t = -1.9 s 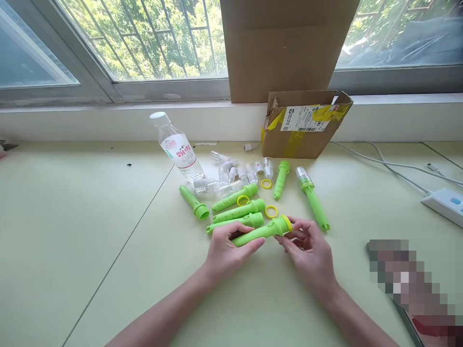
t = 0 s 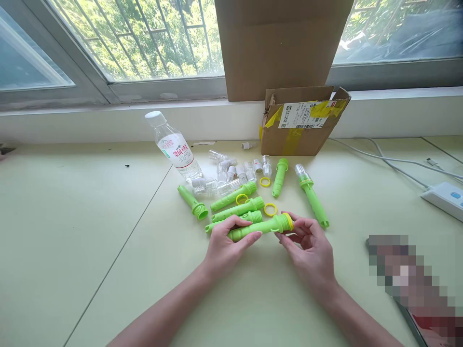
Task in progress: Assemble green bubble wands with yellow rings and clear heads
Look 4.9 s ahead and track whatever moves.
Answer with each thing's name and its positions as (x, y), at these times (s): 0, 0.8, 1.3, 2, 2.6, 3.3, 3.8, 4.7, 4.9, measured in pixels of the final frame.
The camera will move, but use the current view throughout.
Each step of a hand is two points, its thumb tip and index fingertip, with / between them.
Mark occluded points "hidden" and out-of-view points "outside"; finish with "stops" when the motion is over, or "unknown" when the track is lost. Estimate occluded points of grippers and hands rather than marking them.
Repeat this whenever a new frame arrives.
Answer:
left hand: (260, 233)/(251, 232) (259, 231)/(251, 233) (264, 240)/(253, 231) (261, 241)/(252, 239) (261, 242)/(255, 236) (263, 240)/(256, 236) (263, 236)/(255, 238) (264, 244)/(258, 240) (266, 242)/(257, 242)

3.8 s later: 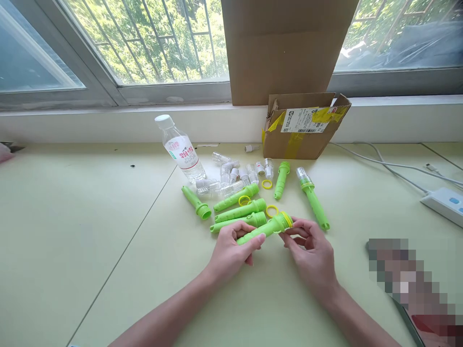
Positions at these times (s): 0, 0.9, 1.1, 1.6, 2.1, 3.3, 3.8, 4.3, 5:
left hand: (266, 236)/(258, 238) (267, 244)/(261, 240) (268, 243)/(259, 242) (267, 240)/(257, 242) (267, 242)/(261, 241) (273, 248)/(263, 241) (267, 240)/(264, 248) (272, 250)/(258, 245) (271, 246)/(257, 245)
right hand: (282, 233)/(291, 229) (282, 237)/(290, 232) (281, 236)/(290, 231) (280, 238)/(289, 230) (283, 238)/(290, 236) (284, 240)/(290, 240) stops

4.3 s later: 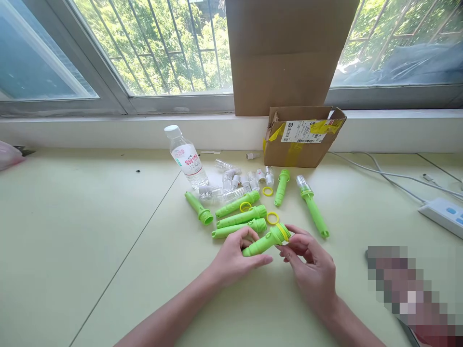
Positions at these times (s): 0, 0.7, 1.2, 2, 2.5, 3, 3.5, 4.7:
left hand: (273, 256)/(259, 251) (271, 252)/(257, 251) (272, 251)/(258, 251) (269, 248)/(262, 262) (275, 259)/(263, 257) (269, 248)/(265, 265) (272, 251)/(263, 255) (276, 256)/(260, 251)

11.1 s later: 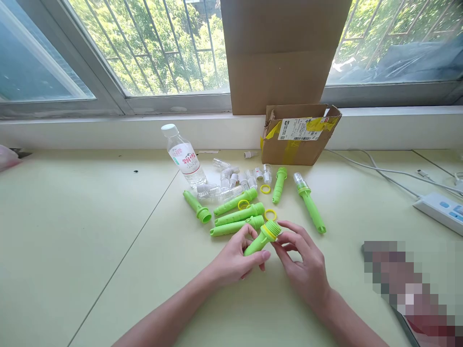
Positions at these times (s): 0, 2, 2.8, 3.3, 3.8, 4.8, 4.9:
green wand handle: (259, 244) (266, 265) (267, 265) (273, 247) (276, 239) (260, 236) (258, 233)
yellow ring: (269, 233) (271, 236) (271, 237) (282, 230) (285, 228) (265, 224) (262, 221)
right hand: (280, 242)/(276, 241) (269, 240)/(267, 223) (269, 237)/(267, 222) (279, 232)/(280, 224) (286, 228)/(292, 223) (276, 198)/(271, 197) (269, 188)/(265, 187)

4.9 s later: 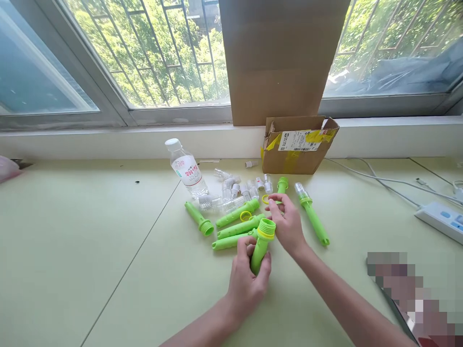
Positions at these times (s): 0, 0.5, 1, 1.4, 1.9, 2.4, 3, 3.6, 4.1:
green wand handle: (261, 248) (262, 249) (263, 249) (263, 250) (270, 252) (270, 255) (268, 254) (261, 251) (260, 253)
yellow ring: (265, 234) (268, 235) (268, 235) (269, 235) (276, 240) (277, 245) (275, 243) (264, 241) (262, 243)
white light module with red button: (260, 184) (261, 183) (263, 182) (264, 181) (293, 218) (288, 225) (285, 222) (271, 221) (267, 221)
left hand: (268, 256)/(260, 251) (267, 257)/(261, 252) (268, 257)/(262, 253) (269, 259)/(262, 253) (274, 260)/(272, 254) (277, 262)/(279, 259) (277, 260)/(273, 268) (271, 255)/(265, 257) (270, 256)/(262, 259)
right hand: (271, 201)/(267, 199) (262, 190)/(254, 185) (258, 193)/(256, 188) (261, 189)/(264, 176) (292, 212)/(293, 203) (282, 222)/(284, 216) (279, 227)/(278, 211) (282, 216)/(272, 205) (264, 201)/(263, 194)

